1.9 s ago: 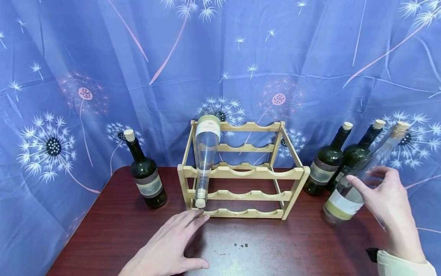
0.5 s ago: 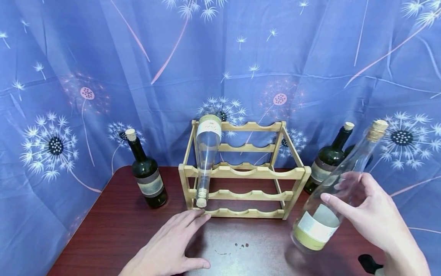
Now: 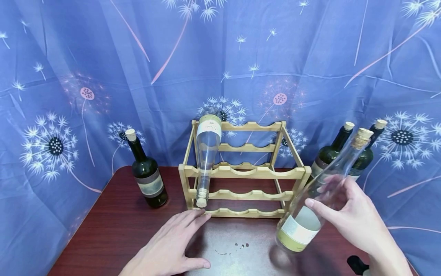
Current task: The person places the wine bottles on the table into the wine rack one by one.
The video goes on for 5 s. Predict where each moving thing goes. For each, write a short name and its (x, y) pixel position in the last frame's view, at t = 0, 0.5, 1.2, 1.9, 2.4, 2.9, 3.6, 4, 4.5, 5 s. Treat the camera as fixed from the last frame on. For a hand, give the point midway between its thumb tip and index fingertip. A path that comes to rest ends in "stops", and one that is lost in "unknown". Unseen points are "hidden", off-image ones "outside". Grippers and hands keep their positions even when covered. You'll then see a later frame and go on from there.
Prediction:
clear glass wine bottle: (318, 201) (303, 205) (278, 212) (263, 217) (252, 222) (247, 226) (239, 224) (239, 229) (239, 232) (240, 239)
right hand: (319, 194) (303, 198) (280, 206) (267, 209) (262, 212) (256, 218) (261, 233) (272, 237) (268, 226) (265, 234)

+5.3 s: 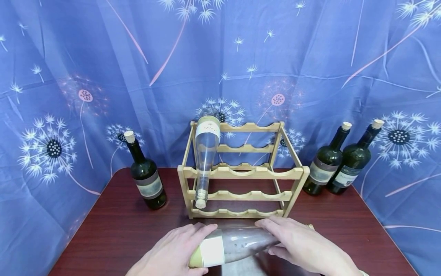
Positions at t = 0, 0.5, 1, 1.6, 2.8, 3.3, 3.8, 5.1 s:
clear glass wine bottle: (240, 243) (240, 246) (241, 246) (247, 242) (273, 234) (280, 224) (277, 206) (258, 184)
left hand: (215, 247) (216, 249) (216, 250) (216, 247) (209, 240) (211, 241) stops
right hand: (263, 240) (264, 242) (265, 244) (269, 240) (301, 231) (310, 224) (310, 217) (287, 209)

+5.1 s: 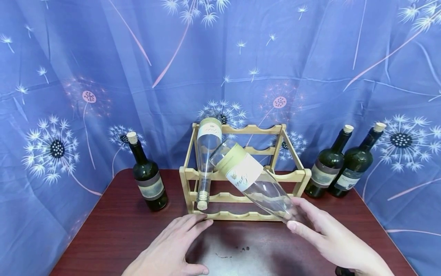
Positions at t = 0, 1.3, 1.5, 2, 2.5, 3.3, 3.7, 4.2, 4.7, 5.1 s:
clear glass wine bottle: (260, 186) (250, 185) (249, 182) (245, 172) (244, 165) (243, 158) (243, 157) stops
right hand: (289, 212) (260, 220) (258, 216) (250, 209) (249, 201) (246, 190) (245, 185) (246, 182) (244, 189) (244, 186)

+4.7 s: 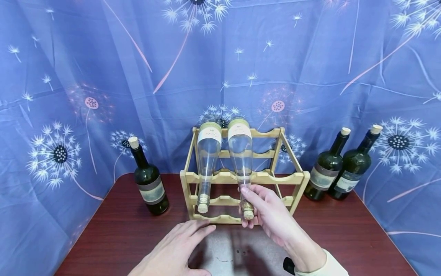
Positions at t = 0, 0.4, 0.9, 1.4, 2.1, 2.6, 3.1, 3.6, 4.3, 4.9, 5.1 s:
left hand: (215, 249) (215, 249) (215, 249) (216, 249) (216, 248) (216, 247) (216, 248) (211, 242) (171, 204) (148, 185) (147, 185)
right hand: (243, 191) (243, 189) (244, 188) (254, 194) (271, 207) (277, 215) (283, 219) (289, 220) stops

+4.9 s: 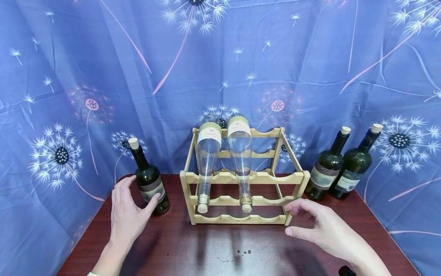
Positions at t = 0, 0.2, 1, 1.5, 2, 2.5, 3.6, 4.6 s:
dark green wine bottle: (150, 185) (150, 185) (149, 184) (149, 183) (147, 184) (145, 186) (147, 197) (147, 211)
left hand: (149, 186) (147, 185) (151, 181) (152, 182) (150, 183) (147, 184) (151, 196) (152, 212)
right hand: (288, 220) (288, 220) (288, 220) (282, 226) (281, 231) stops

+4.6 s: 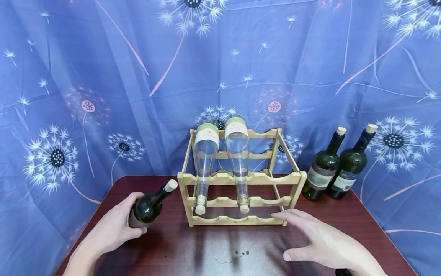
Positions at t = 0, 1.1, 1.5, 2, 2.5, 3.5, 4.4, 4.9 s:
dark green wine bottle: (144, 212) (147, 224) (152, 228) (159, 231) (167, 235) (179, 240) (186, 244) (196, 249)
left hand: (150, 214) (154, 227) (158, 230) (162, 232) (169, 238) (182, 241) (188, 243) (195, 248)
right hand: (280, 233) (280, 235) (280, 235) (279, 235) (277, 235) (271, 236) (264, 237) (256, 242)

